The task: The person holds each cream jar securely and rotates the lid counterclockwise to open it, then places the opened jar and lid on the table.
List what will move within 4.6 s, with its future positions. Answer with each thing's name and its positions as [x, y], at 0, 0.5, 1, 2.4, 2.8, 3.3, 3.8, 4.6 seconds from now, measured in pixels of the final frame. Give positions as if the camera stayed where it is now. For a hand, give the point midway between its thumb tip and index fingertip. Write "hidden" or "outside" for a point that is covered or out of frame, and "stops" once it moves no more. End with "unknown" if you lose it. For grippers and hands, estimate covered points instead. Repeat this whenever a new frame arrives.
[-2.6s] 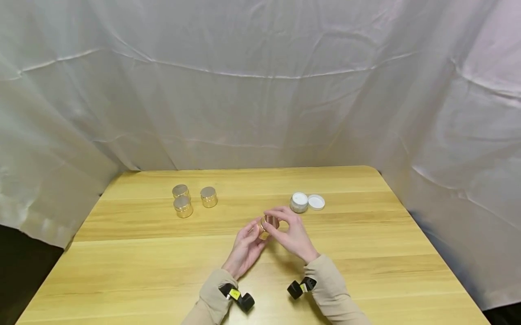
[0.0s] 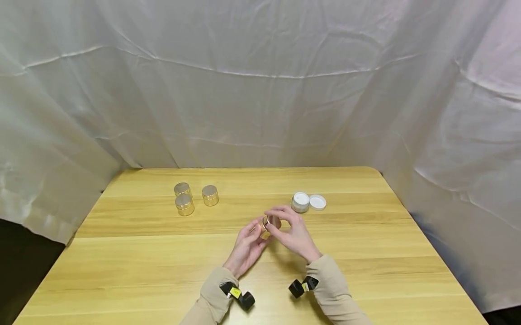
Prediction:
gold cream jar: [265, 229] [265, 229] [265, 229] [262, 222] [259, 222] [257, 221] [257, 221] [251, 211]
gold lid with white lining: [273, 221] [273, 221] [274, 220] [276, 219] [274, 219] [271, 212] [270, 205] [270, 204]
left hand: [267, 221] [266, 221] [266, 220] [263, 222] [263, 222] [261, 222] [261, 221] [255, 208]
right hand: [267, 219] [268, 219] [266, 218] [277, 222] [273, 220] [272, 210] [272, 203] [276, 219]

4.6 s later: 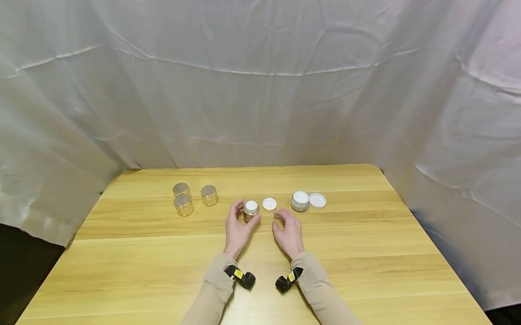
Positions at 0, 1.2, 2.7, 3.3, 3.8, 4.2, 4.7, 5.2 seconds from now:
gold cream jar: [209, 199] [209, 199] [210, 198] [214, 201] [226, 216] [243, 221] [255, 224] [260, 225]
gold lid with white lining: [208, 191] [208, 191] [209, 191] [214, 194] [225, 208] [241, 214] [254, 214] [262, 215]
left hand: [254, 208] [254, 200] [210, 194] [212, 196] [225, 212] [247, 220] [258, 223] [258, 220]

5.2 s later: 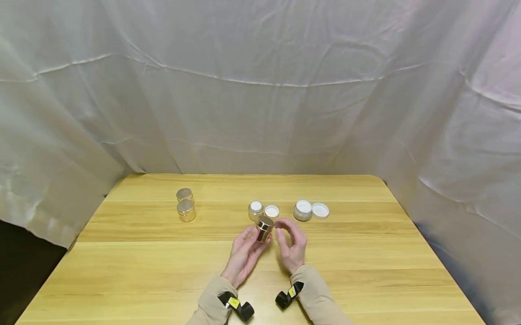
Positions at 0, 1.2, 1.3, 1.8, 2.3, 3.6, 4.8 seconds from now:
gold lid with white lining: [265, 222] [266, 232] stops
right hand: [279, 226] [263, 232] stops

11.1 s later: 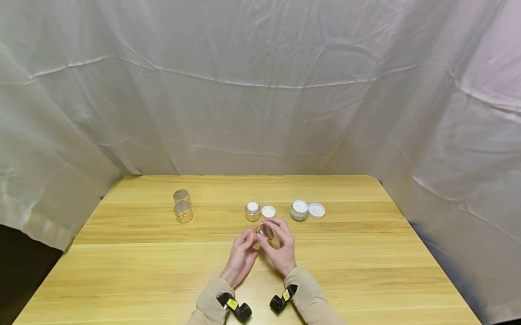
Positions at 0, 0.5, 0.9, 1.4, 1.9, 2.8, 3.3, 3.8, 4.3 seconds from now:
gold cream jar: [257, 240] [258, 238] [260, 237] [258, 235] [255, 233] [241, 226] [218, 219] [214, 217] [211, 214]
gold lid with white lining: [265, 232] [268, 232] [272, 230] [273, 231] [272, 231] [260, 229] [252, 239] [244, 239] [233, 226]
left hand: [260, 228] [260, 229] [258, 229] [256, 227] [253, 225] [246, 226] [223, 220] [218, 216] [214, 212]
right hand: [261, 230] [264, 227] [270, 225] [277, 222] [277, 222] [263, 232] [252, 239] [243, 238] [232, 224]

